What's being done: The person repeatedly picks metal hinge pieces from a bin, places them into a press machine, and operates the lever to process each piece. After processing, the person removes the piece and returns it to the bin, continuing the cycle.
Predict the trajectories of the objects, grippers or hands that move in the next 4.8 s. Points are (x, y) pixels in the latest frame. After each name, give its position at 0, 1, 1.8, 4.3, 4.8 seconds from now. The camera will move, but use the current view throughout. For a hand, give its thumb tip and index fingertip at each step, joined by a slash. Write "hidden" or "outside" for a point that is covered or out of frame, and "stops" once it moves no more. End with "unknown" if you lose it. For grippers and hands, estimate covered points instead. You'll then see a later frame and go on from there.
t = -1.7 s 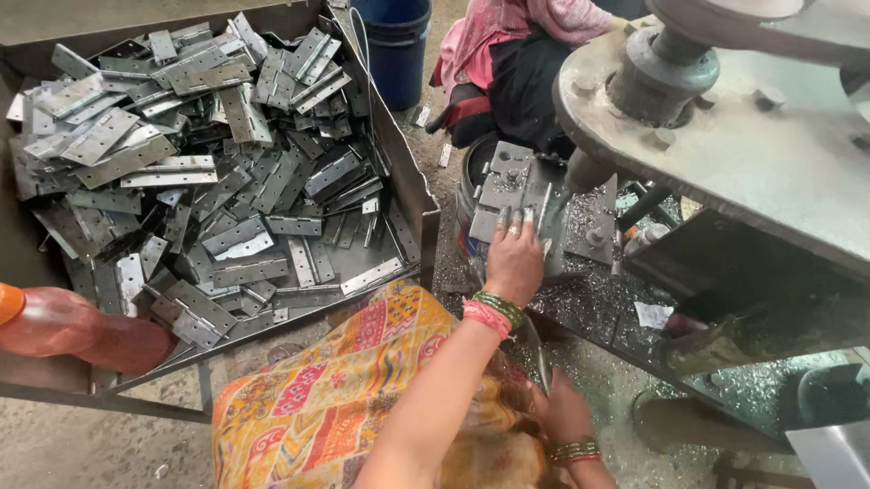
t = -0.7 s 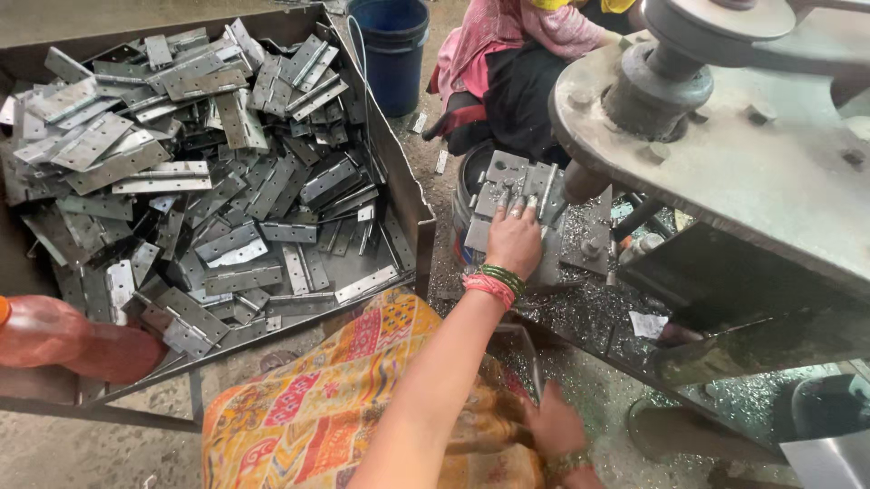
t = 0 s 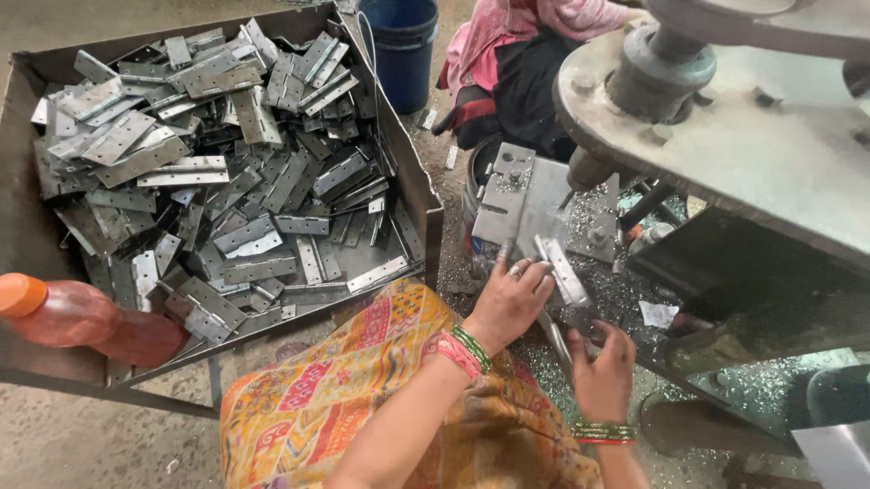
bent metal press lever: (553, 337) (551, 332) (544, 356) hidden (574, 325)
steel hinge: (561, 272) (547, 231) (546, 213) (556, 184) (556, 184)
steel hinge: (377, 274) (377, 274) (377, 274) (358, 251) (350, 266)
left hand: (548, 290)/(547, 281) (551, 271)/(541, 243) (540, 258)/(536, 245) (376, 254)/(376, 238) (337, 273)/(344, 248)
right hand: (572, 335)/(599, 324) (551, 360)/(577, 347) (534, 392)/(558, 388) unknown

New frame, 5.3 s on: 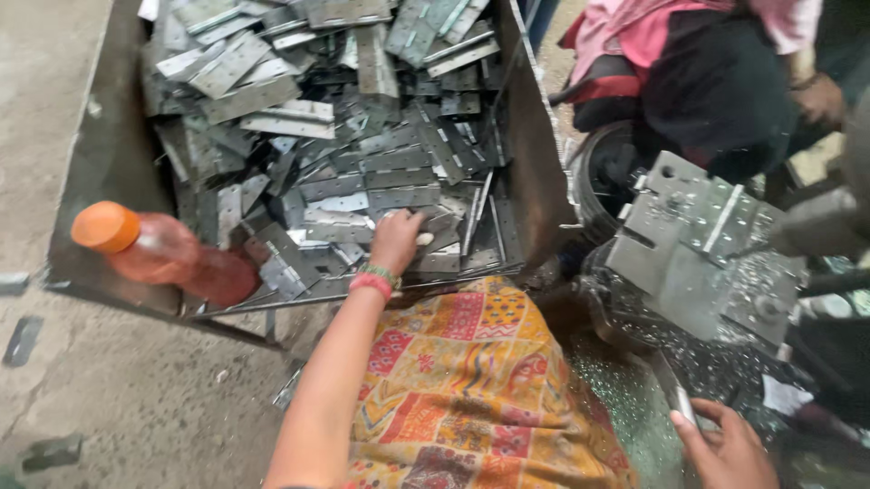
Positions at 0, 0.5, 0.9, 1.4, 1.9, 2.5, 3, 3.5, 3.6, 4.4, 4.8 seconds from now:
bent metal press lever: (666, 378) (662, 384) (667, 398) (635, 396) (625, 408) (630, 399) (627, 400) (628, 393) (643, 390) (671, 403) (663, 397)
steel hinge: (424, 231) (623, 248) (686, 306) (689, 274) (694, 283) (695, 252) (703, 240) (712, 214) (705, 227) (656, 263) (688, 282)
left hand: (422, 233)/(422, 218) (604, 277)/(618, 241) (689, 354)/(670, 303) (671, 336)/(664, 302) (671, 328)/(667, 299) (674, 300)/(670, 278) (673, 295)/(670, 274) (677, 263)/(673, 255) (682, 272)/(672, 264) (692, 297)/(695, 280) (663, 326)/(665, 289)
right hand: (679, 419)/(700, 407) (665, 417)/(684, 405) (646, 420)/(679, 417) (614, 431)/(647, 426) (611, 438)/(635, 437) (610, 435)/(641, 430) (607, 434)/(635, 433) (609, 426)/(635, 426) (633, 419)/(660, 420) (704, 410)/(742, 403) (685, 408)/(717, 400)

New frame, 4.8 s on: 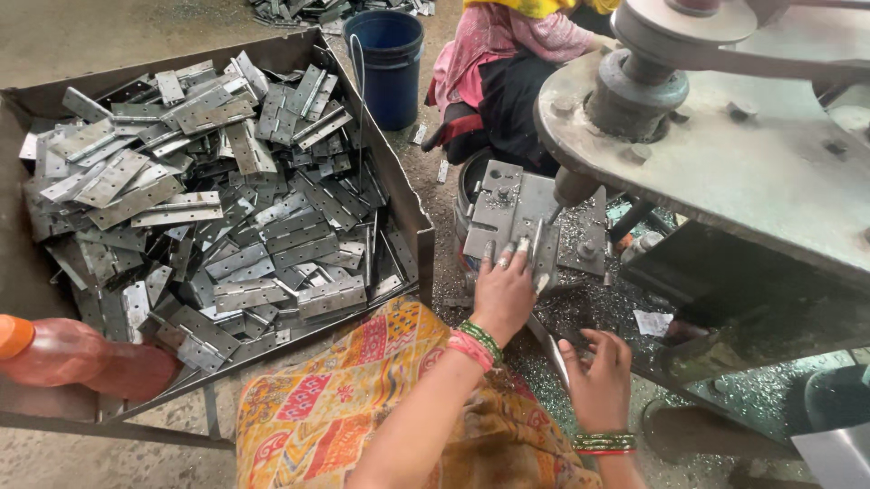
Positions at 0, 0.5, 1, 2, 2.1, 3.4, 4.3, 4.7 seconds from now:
steel hinge: (536, 246) (538, 241) (537, 227) (540, 212) (538, 214) (538, 198) stops
steel hinge: (330, 296) (330, 296) (330, 296) (330, 296) (330, 296) (330, 291) (412, 221) (535, 261)
left hand: (529, 286)/(522, 257) (531, 271)/(527, 256) (529, 261)/(528, 247) (533, 293)/(525, 278) (533, 270)/(530, 260) (381, 282)/(381, 264) (399, 246)/(399, 218) (539, 296)/(523, 260)
right hand: (561, 347)/(587, 334) (535, 385)/(564, 371) (536, 385)/(564, 375) (532, 364)/(568, 365) (535, 365)/(564, 364) (559, 367)/(586, 363) (537, 369)/(564, 366) (538, 374)/(569, 363)

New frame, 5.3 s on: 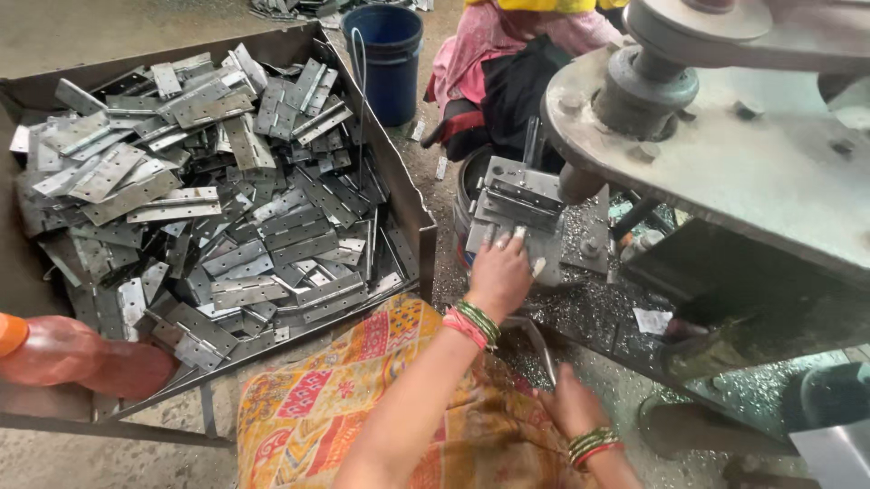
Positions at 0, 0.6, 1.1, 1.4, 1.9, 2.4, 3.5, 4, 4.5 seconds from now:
steel hinge: (519, 211) (529, 240) (538, 232) (535, 233) (533, 234) (539, 241) (545, 214) (544, 205) (537, 262)
left hand: (530, 263)/(522, 240) (523, 279)/(514, 258) (540, 275)/(532, 267) (539, 273)/(529, 264) (535, 270)/(525, 261) (543, 279)/(532, 268) (542, 256)/(536, 250) (536, 241)/(533, 239) (532, 297)/(526, 286)
right hand: (536, 393)/(562, 384) (536, 378)/(572, 373) (534, 399)/(560, 387) (538, 389)/(563, 384) (533, 389)/(557, 385) (536, 385)/(565, 378) (534, 396)/(562, 381) (533, 398)/(560, 384) (556, 348)/(583, 338)

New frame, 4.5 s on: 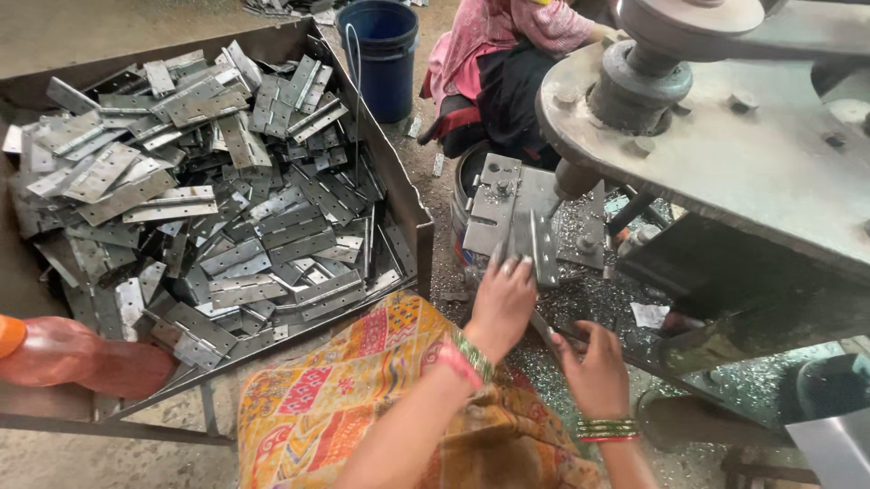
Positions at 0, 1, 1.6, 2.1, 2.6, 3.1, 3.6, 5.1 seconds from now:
bent metal press lever: (545, 331) (543, 326) (548, 326) (549, 327) (549, 330) (560, 341) (563, 328) (549, 332)
steel hinge: (534, 247) (536, 239) (536, 220) (541, 207) (540, 197) (542, 186) stops
steel hinge: (329, 295) (329, 295) (329, 295) (329, 295) (329, 295) (329, 295) (336, 282) (539, 235)
left hand: (531, 284)/(525, 273) (538, 273)/(522, 251) (534, 253)/(525, 238) (536, 243)/(531, 231) (533, 241)/(530, 227) (519, 250)/(508, 244) (344, 293)/(341, 272) (540, 264)/(530, 241)
right hand: (557, 334)/(584, 324) (557, 341)/(580, 328) (541, 370)/(571, 358) (540, 370)/(570, 358) (544, 368)/(568, 360) (555, 371)/(581, 359) (563, 355)/(588, 337) (543, 375)/(571, 360)

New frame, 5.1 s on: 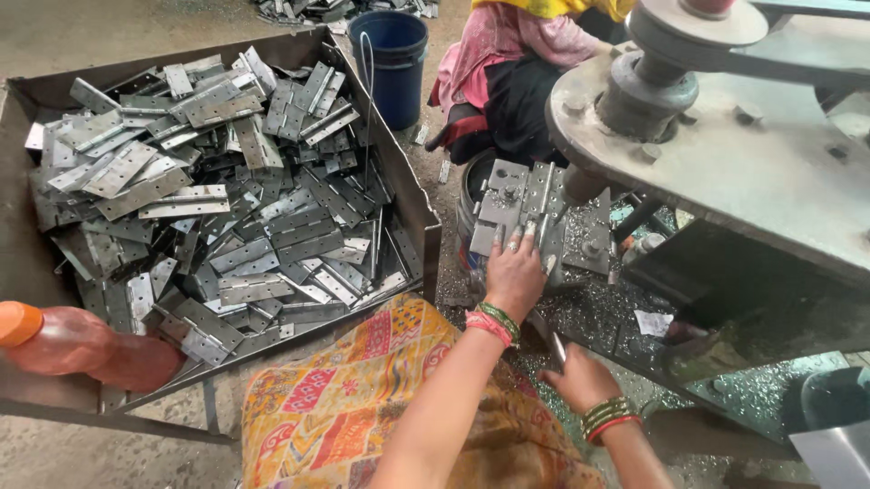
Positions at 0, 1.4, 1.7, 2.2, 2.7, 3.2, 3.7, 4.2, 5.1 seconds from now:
bent metal press lever: (549, 338) (541, 355) (542, 355) (548, 332) (552, 344) (547, 338) (548, 344) (543, 345) (539, 360)
steel hinge: (541, 240) (542, 208) (546, 193) (540, 247) (553, 228) (541, 246) (540, 237) (536, 233) (539, 223)
left hand: (542, 270)/(532, 247) (538, 254)/(534, 244) (537, 233)/(535, 229) (530, 289)/(529, 274) (565, 254)/(554, 251) (538, 284)/(528, 259) (540, 260)/(531, 244) (532, 264)/(527, 248) (532, 261)/(530, 250)
right hand: (542, 380)/(571, 366) (533, 395)/(559, 383) (535, 385)/(562, 379) (561, 341)/(582, 334) (578, 344)/(594, 335) (562, 347)/(579, 341) (536, 378)/(563, 370) (537, 380)/(565, 368) (533, 395)/(557, 386)

